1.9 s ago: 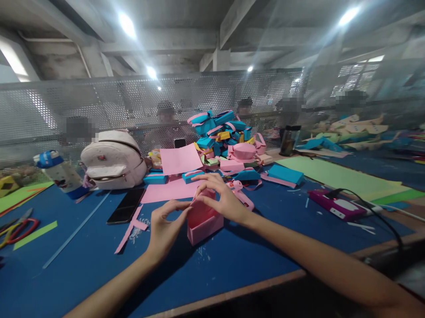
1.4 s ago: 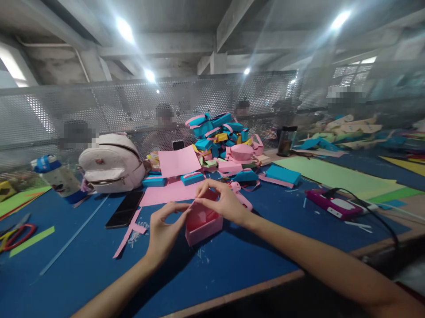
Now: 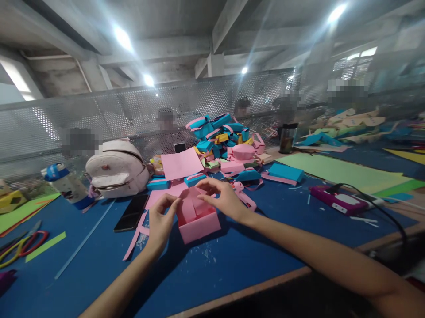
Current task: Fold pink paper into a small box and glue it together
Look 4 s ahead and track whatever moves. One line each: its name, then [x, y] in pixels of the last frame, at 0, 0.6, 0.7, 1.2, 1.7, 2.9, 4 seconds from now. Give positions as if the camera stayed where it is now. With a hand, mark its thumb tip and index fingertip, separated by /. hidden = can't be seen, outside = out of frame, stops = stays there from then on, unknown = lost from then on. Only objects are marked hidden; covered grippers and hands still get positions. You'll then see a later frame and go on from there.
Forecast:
pink paper box: [197, 216] [194, 229] [195, 228] [193, 229] [193, 230] [194, 232] [196, 225]
left hand: [182, 199]/[181, 204] [185, 200]/[184, 203] [184, 199]/[182, 199] [187, 203]/[186, 199] [192, 207]/[186, 195] [191, 206]/[189, 203] [190, 206]/[192, 204]
right hand: [197, 197]/[195, 188] [202, 198]/[197, 197] [201, 198]/[198, 198] [200, 199]/[202, 197] [201, 201]/[201, 198] [200, 207]/[201, 203] [202, 208]/[196, 199]

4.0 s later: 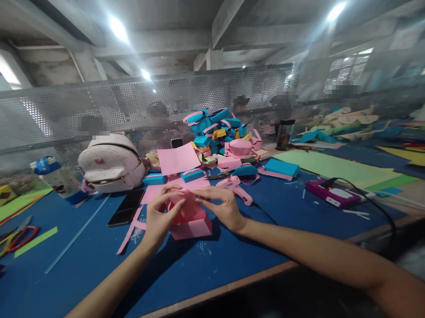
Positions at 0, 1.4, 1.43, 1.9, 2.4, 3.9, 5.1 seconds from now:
pink paper box: [190, 217] [191, 211] [191, 211] [193, 213] [193, 214] stops
left hand: [185, 199]/[186, 197] [181, 188]/[191, 185] [183, 187]/[191, 185] [189, 185]/[196, 186] [187, 187]/[196, 190] [187, 183]/[189, 183] [196, 191]/[195, 188]
right hand: [197, 201]/[191, 192] [197, 193]/[197, 185] [197, 193]/[197, 185] [197, 191]/[196, 188] [197, 193]/[195, 191] [198, 189]/[199, 191] [198, 190]/[198, 191]

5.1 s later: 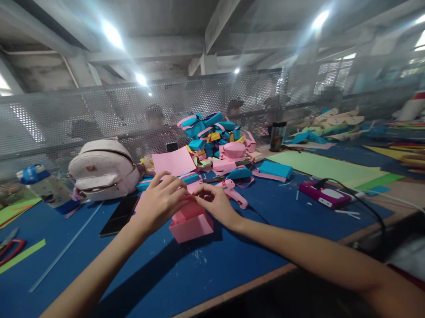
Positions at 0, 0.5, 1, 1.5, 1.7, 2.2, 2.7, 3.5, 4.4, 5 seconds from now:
pink paper box: [190, 220] [192, 219] [193, 218] [194, 215] [195, 216] [194, 214] [189, 218] [178, 233] [179, 231] [182, 222]
pink hot glue gun: [230, 188] [230, 188] [230, 188] [230, 188] [230, 188] [230, 188] [230, 188] [230, 188] [213, 189] [213, 192]
left hand: [189, 197]/[189, 195] [185, 192]/[184, 194] [188, 194]/[186, 192] [189, 193]/[188, 198] [188, 190]/[188, 196] [167, 174]/[185, 180] [184, 192]/[183, 206] [188, 204]/[188, 198] [185, 208]/[182, 211] [184, 207]/[182, 211]
right hand: [192, 196]/[192, 197] [192, 195]/[193, 197] [192, 193]/[192, 195] [192, 192]/[192, 195] [192, 191]/[194, 194] [197, 186]/[201, 191] [195, 191]/[195, 192] [228, 200]/[232, 206] [211, 192]/[209, 199] [216, 193]/[214, 206]

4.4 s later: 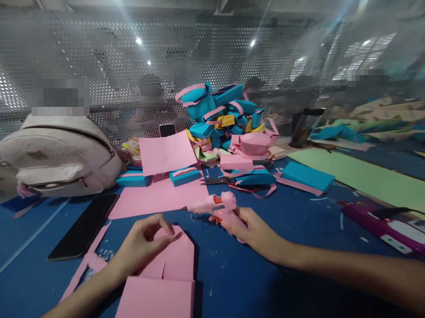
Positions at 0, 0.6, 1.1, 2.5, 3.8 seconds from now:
pink paper box: [163, 278] [168, 261] [165, 259] stops
left hand: [175, 233]/[170, 236] [174, 230]/[171, 236] [168, 227]/[165, 232] [171, 228]/[168, 234] [168, 226]/[164, 232]
right hand: [220, 218]/[213, 220] [227, 218]/[221, 233] [227, 219]/[228, 240] [224, 220]/[240, 239] [226, 220]/[241, 240]

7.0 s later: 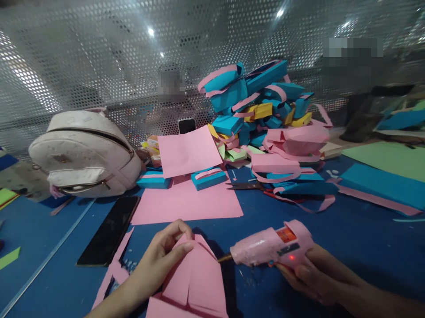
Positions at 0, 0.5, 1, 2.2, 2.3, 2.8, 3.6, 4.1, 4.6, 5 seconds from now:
pink paper box: [191, 287] [190, 283] [189, 284] [194, 293] [192, 309] hidden hidden hidden hidden hidden
pink hot glue gun: [279, 248] hidden hidden [292, 215] [301, 223] hidden hidden hidden hidden hidden
left hand: [192, 239]/[188, 246] [189, 236]/[185, 242] [188, 237]/[185, 242] [175, 238]/[173, 233] [169, 249]/[167, 242] unknown

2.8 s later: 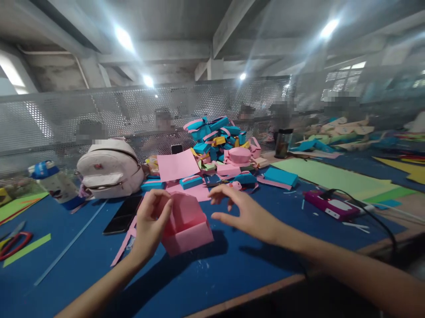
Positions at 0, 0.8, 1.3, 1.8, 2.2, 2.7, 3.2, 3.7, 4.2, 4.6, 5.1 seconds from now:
pink paper box: [185, 225] [201, 219] [201, 218] [201, 218] [202, 218] [203, 217] [203, 220] [205, 219] [204, 219] [205, 216] [192, 201]
left hand: [172, 200]/[170, 199] [184, 201]/[181, 201] [192, 203]/[188, 203] [192, 204]/[189, 205] [193, 205]/[192, 207] [195, 204]/[192, 206] [192, 201]/[189, 202] [190, 199]/[188, 200] [192, 202]/[190, 199] [193, 204]/[192, 200] [181, 197]/[182, 195]
right hand: [213, 211]/[211, 196] [200, 202]/[201, 202] [200, 203]/[201, 202] [200, 204]/[202, 204] [201, 204]/[201, 203] [202, 203]/[202, 203] [200, 201]/[202, 202] [202, 201]/[204, 201] [201, 200]/[203, 200] [204, 191]/[205, 192] [203, 192]/[205, 172]

